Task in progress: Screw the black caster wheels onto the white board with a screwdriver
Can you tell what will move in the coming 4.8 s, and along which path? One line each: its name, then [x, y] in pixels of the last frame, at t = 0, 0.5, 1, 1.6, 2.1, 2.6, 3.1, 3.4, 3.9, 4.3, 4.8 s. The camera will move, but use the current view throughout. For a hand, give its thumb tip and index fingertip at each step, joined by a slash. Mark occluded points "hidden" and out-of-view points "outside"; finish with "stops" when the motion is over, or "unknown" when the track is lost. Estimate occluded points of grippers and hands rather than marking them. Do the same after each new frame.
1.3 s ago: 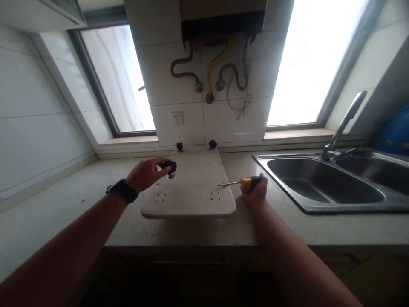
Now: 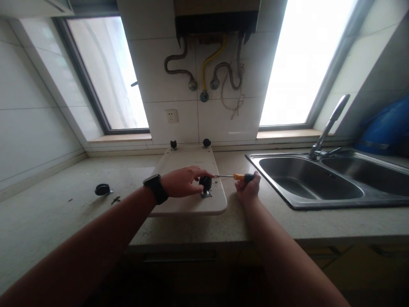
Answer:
left hand: [204, 189]/[215, 177] [209, 185]/[211, 178] stops

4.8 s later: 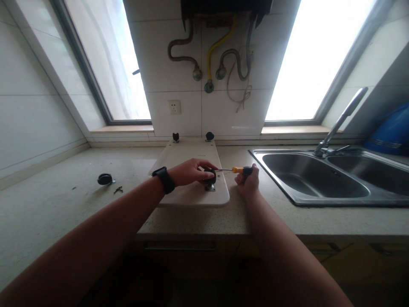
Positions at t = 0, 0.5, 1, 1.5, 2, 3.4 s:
left hand: [214, 176]/[219, 170] [214, 176]/[220, 170] [214, 175]/[219, 170] [213, 186]/[219, 170] [213, 185]/[220, 170] [212, 179]/[215, 166]

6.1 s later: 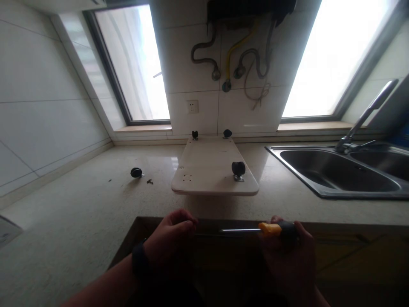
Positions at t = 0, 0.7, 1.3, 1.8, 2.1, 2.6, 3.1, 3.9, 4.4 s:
orange and black screwdriver: [262, 229] [244, 234] [251, 243] [243, 256] [245, 254] [241, 249] [248, 239] [325, 198] [310, 169]
small dark screw: hidden hidden [200, 231] [197, 225] [196, 226] [196, 222] [199, 219] [255, 185] [252, 181]
left hand: [193, 225]/[191, 223] [197, 233]/[197, 230] [200, 232]/[198, 227] [197, 226]/[195, 222] [198, 228]/[195, 222] [197, 225]/[194, 220] [200, 222]/[200, 213] [217, 200]/[229, 188] [212, 201]/[226, 195]
right hand: [294, 221]/[279, 223] [276, 225]/[267, 228] [294, 247]/[277, 241] [276, 294]/[271, 260] [277, 283]/[273, 251] [274, 275]/[260, 248] [284, 254]/[268, 237] [380, 199]/[356, 193] [343, 151]/[329, 157]

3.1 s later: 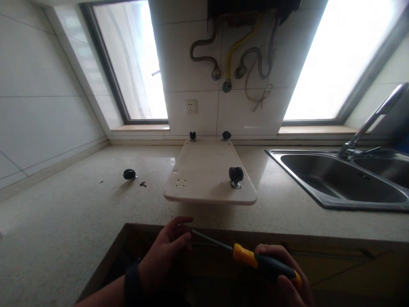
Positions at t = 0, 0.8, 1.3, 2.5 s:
orange and black screwdriver: [243, 254] [330, 212] [315, 180] [266, 176]
small dark screw: [190, 229] [252, 193] [250, 189] [239, 191]
left hand: [191, 233]/[192, 221] [211, 209]/[224, 196] [206, 210]/[221, 203] [206, 215]/[221, 210]
right hand: [282, 276]/[265, 253] [396, 219]/[367, 210] [354, 162]/[338, 167] [267, 169]/[270, 157]

